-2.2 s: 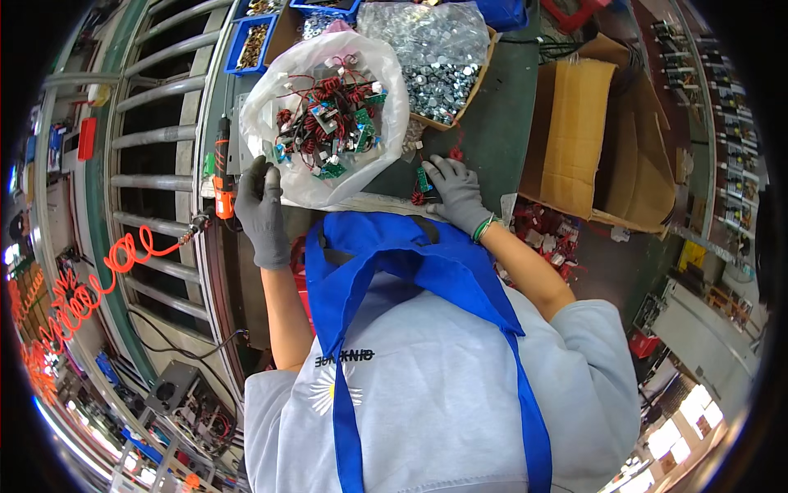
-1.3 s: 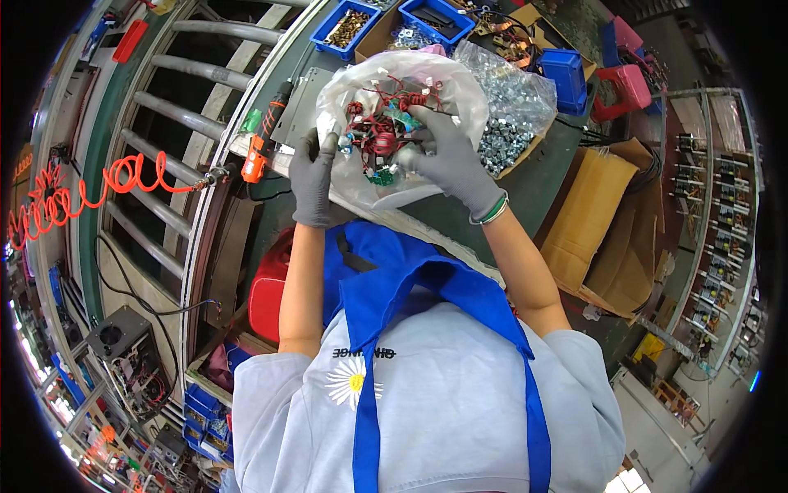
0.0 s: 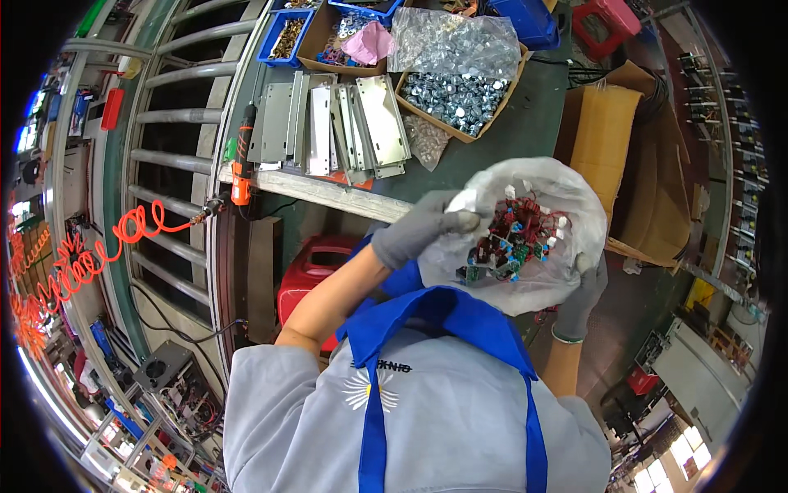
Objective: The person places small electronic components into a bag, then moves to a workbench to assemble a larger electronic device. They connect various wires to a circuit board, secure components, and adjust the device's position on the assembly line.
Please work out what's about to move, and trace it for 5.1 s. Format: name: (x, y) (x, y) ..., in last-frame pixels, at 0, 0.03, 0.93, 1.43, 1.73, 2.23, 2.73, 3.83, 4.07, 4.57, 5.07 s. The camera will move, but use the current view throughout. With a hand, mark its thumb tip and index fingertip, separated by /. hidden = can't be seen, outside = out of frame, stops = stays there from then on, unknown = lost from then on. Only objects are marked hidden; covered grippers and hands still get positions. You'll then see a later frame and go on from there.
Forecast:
white plastic bag of wired components: (517, 234) (513, 231) (479, 191) (478, 190) (472, 187) (470, 187) (465, 187) (469, 183) (459, 186) (467, 181) (457, 203)
left hand: (475, 222)/(484, 211) (472, 217)/(481, 205) (419, 139)/(428, 138) (436, 173)/(406, 157) (408, 163)/(412, 153) (414, 197)/(405, 190) (386, 185)/(402, 177) (404, 187)/(421, 195) (417, 191)/(428, 195) (433, 182)/(445, 185) (354, 247)/(366, 241)
right hand: (585, 260)/(586, 237) (586, 254)/(585, 232) (514, 131)/(499, 132) (523, 190)/(546, 166) (543, 176)/(535, 165) (510, 201)/(508, 194) (532, 201)/(523, 192) (536, 200)/(548, 192) (493, 150)/(513, 135) (499, 124)/(511, 119) (447, 160)/(457, 127)

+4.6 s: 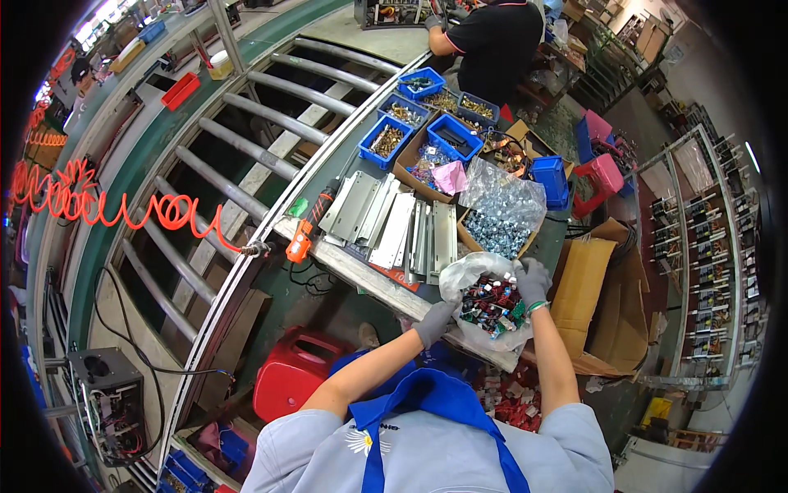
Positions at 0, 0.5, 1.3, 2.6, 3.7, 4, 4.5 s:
white plastic bag of wired components: (489, 301) (537, 368) (525, 382) outside stops
left hand: (459, 298)/(463, 304) (373, 336)/(378, 336) (353, 448)/(356, 448) (387, 471)/(395, 467) outside outside outside
right hand: (516, 263)/(524, 262) (484, 280)/(497, 258) (491, 271)/(497, 256) (368, 406)/(367, 402) (337, 409)/(342, 403) (309, 460)/(307, 452) (330, 431)/(332, 420)

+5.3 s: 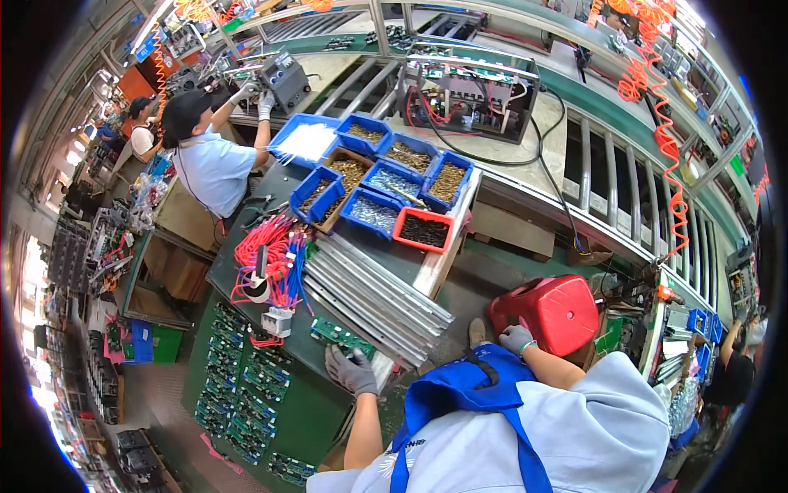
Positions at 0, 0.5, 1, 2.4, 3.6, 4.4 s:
open metal device chassis with circuit boards: (470, 96) (470, 96) (470, 96) (468, 91) (506, 106) (515, 111)
gray conveyor pallet board: (499, 142) (499, 142) (499, 142) (479, 154) (517, 157) (524, 153)
left hand: (356, 349)/(334, 346) (344, 354)/(323, 356) (351, 349)/(329, 354) (400, 84)/(395, 81) (448, 107)/(436, 93) (455, 60)/(458, 64)
right hand: (502, 337)/(504, 335) (536, 305)/(537, 310) (523, 286)/(521, 287) (505, 87)/(505, 72) (552, 100)/(558, 96) (561, 106)/(565, 102)

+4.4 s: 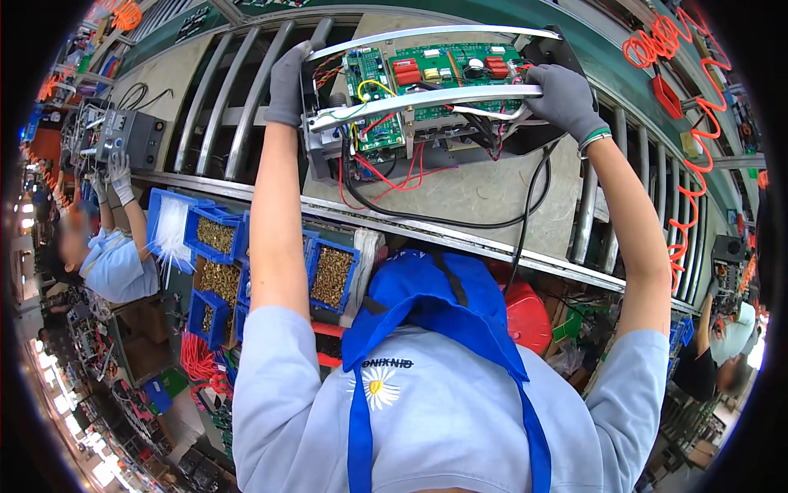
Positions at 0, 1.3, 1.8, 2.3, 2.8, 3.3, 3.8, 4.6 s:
open metal device chassis with circuit boards: (437, 101) (511, 117) (521, 117) (513, 115) (479, 108) (444, 104) stops
twisted red and black wire: hidden (437, 168) (437, 168) (437, 168) (437, 168) (437, 168) (437, 168) (531, 176)
left hand: (303, 49)/(316, 48) (418, 204)/(408, 173) (468, 30)/(456, 10) (454, 7)/(454, 4) (346, 97)/(334, 81) (308, 95)/(296, 85) (480, 172)/(476, 157) (518, 176)/(516, 167)
right hand: (526, 93)/(534, 84) (585, 95)/(592, 82) (582, 200)/(572, 217) (607, 188)/(597, 199) (609, 86)/(597, 88) (558, 103)/(557, 85) (558, 132)/(546, 128) (552, 128)/(540, 125)

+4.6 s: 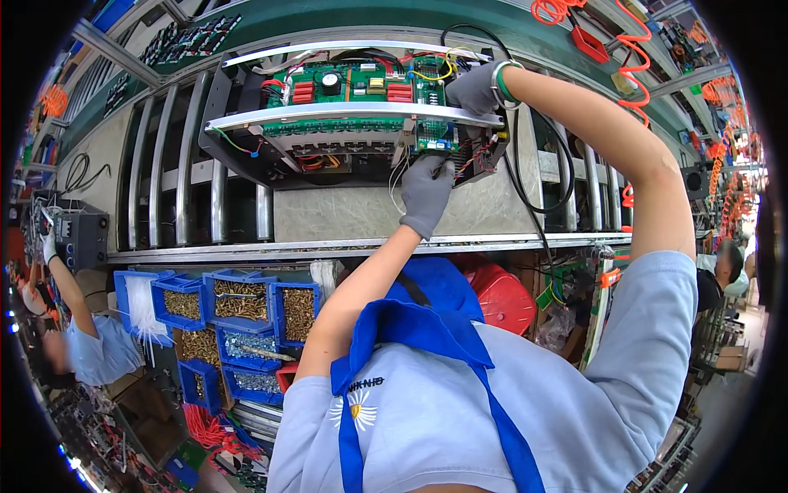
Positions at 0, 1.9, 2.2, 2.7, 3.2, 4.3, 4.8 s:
twisted red and black wire: (465, 163) (451, 180) stops
left hand: (452, 166)/(448, 159) (421, 84)/(419, 65) (420, 62)/(422, 54) (424, 76)/(429, 69) (429, 75)/(421, 77) (429, 82)/(419, 81) (435, 85)/(422, 84)
right hand: (474, 109)/(461, 110) (457, 79)/(456, 76) (448, 85)/(449, 79) (450, 86)/(455, 88) (437, 85)/(438, 78) (468, 99)/(475, 93) (468, 107)/(473, 99)

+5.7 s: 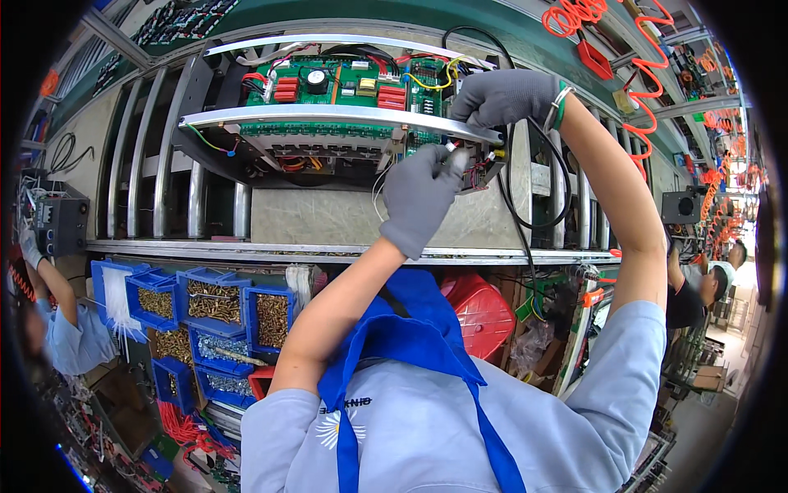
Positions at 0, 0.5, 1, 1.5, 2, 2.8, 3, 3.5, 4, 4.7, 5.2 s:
twisted red and black wire: (458, 150) (454, 156) (462, 183) (458, 166) (456, 162) (458, 162) (455, 161) (457, 169) (453, 158) (474, 170) (474, 170)
left hand: (466, 160)/(449, 153) (447, 169)/(450, 178) (444, 178)/(461, 191) (446, 172)/(451, 176) (450, 163)/(462, 173) (452, 164)/(468, 175) (450, 173)/(460, 176) (446, 174)/(452, 174) (477, 204)/(483, 199) (481, 181)/(480, 182) (455, 152)/(453, 136)
right hand: (476, 132)/(470, 135) (481, 138)/(469, 129) (468, 191)/(473, 180) (471, 157)/(481, 154) (466, 158)/(480, 156) (472, 171)/(475, 163) (472, 156)/(479, 153) (484, 158)/(485, 153) (472, 164)/(475, 158) (492, 211)/(498, 193) (478, 200)/(477, 186)

